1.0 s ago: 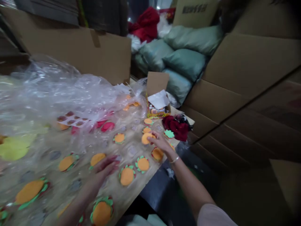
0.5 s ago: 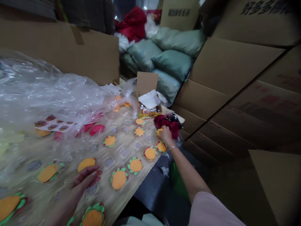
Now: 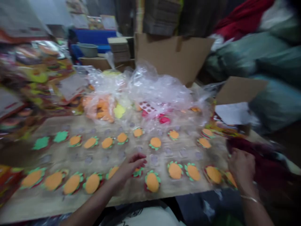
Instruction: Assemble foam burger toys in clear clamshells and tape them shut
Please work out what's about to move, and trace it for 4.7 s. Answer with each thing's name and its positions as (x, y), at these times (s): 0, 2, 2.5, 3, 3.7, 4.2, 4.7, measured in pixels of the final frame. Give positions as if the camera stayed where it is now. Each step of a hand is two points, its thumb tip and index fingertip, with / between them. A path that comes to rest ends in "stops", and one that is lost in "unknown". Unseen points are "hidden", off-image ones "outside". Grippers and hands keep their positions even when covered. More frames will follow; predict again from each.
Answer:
orange foam bun top: hidden (70, 156) (51, 151) (32, 147) stops
orange foam bun top: hidden hidden hidden (118, 137) (66, 159) (57, 139) (43, 142)
left hand: (147, 159)/(147, 158) (71, 153)/(69, 152) unknown

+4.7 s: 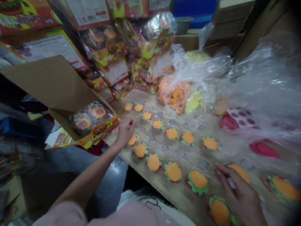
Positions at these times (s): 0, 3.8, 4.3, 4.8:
dark red cloth: hidden (273, 123) outside (249, 121)
right hand: (217, 176)/(215, 169) (278, 128)/(256, 111) (277, 166)/(279, 138) (285, 80)/(254, 98)

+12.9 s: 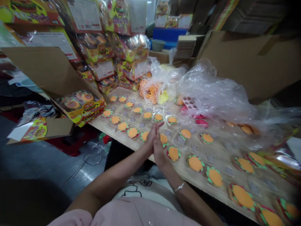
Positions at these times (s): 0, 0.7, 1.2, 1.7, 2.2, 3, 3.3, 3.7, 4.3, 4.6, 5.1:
foam burger in clear clamshell: (133, 132) (133, 132) (133, 132) (130, 143) (131, 141) (141, 144) (149, 151) (146, 154) (145, 161) (142, 162) (143, 167)
left hand: (160, 127)/(164, 125) (126, 137)/(126, 139) (129, 137)/(127, 141) (125, 142)/(123, 147) (127, 141)/(129, 139) (136, 137)/(140, 139) (143, 145)/(145, 146) (144, 150)/(146, 149) (146, 156)/(148, 155) (139, 149)/(148, 158) (144, 157)/(149, 157)
right hand: (158, 136)/(159, 127) (160, 135)/(150, 134) (144, 141)/(142, 141) (140, 144)/(139, 148) (138, 140)/(140, 143) (150, 154)/(147, 149) (153, 153)/(153, 147) (149, 155)/(150, 152) (155, 150)/(153, 146) (159, 166)/(152, 150) (157, 164)/(152, 154)

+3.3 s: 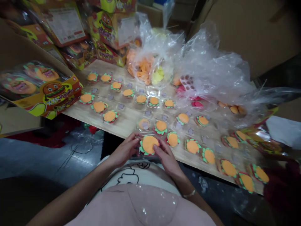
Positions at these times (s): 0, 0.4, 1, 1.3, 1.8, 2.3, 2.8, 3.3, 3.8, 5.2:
foam burger in clear clamshell: (150, 145) (146, 150) (147, 158) (145, 163) (146, 168) (147, 153) (149, 151) (148, 159) (149, 159) (149, 170)
left hand: (142, 139)/(143, 139) (143, 145)/(145, 141) (147, 152)/(148, 148) (138, 145)/(148, 151) (145, 154)/(149, 151) (145, 141)/(147, 140) (150, 151)/(149, 143) (148, 155)/(149, 149) (144, 152)/(147, 150) (149, 156)/(144, 159)
right hand: (154, 146)/(152, 138) (150, 150)/(149, 144) (156, 143)/(152, 136) (168, 168)/(155, 146) (163, 163)/(153, 148) (151, 157)/(154, 153) (153, 149)/(155, 145) (171, 149)/(157, 144) (158, 155)/(157, 149) (156, 157)/(156, 161)

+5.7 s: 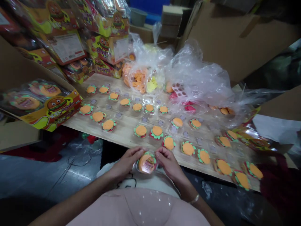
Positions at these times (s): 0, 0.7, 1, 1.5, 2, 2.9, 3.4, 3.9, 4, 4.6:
foam burger in clear clamshell: (147, 163) (139, 176) (142, 174) (148, 171) (150, 177) (151, 172) (154, 178) (160, 169) (162, 171) (167, 171)
left hand: (144, 150)/(147, 152) (137, 167)/(140, 165) (145, 161)/(147, 162) (142, 163)/(145, 164) (147, 168)/(147, 169) (149, 159)/(147, 161) (149, 172)/(149, 169) (158, 160)/(157, 159) (163, 157)/(161, 160) (170, 160)/(167, 159)
right hand: (155, 153)/(155, 156) (146, 166)/(146, 167) (147, 158)/(149, 160) (154, 162)/(154, 164) (148, 166)/(150, 168) (160, 159)/(160, 165) (163, 168)/(163, 172) (166, 160)/(165, 165) (169, 161)/(167, 165) (171, 161)/(168, 163)

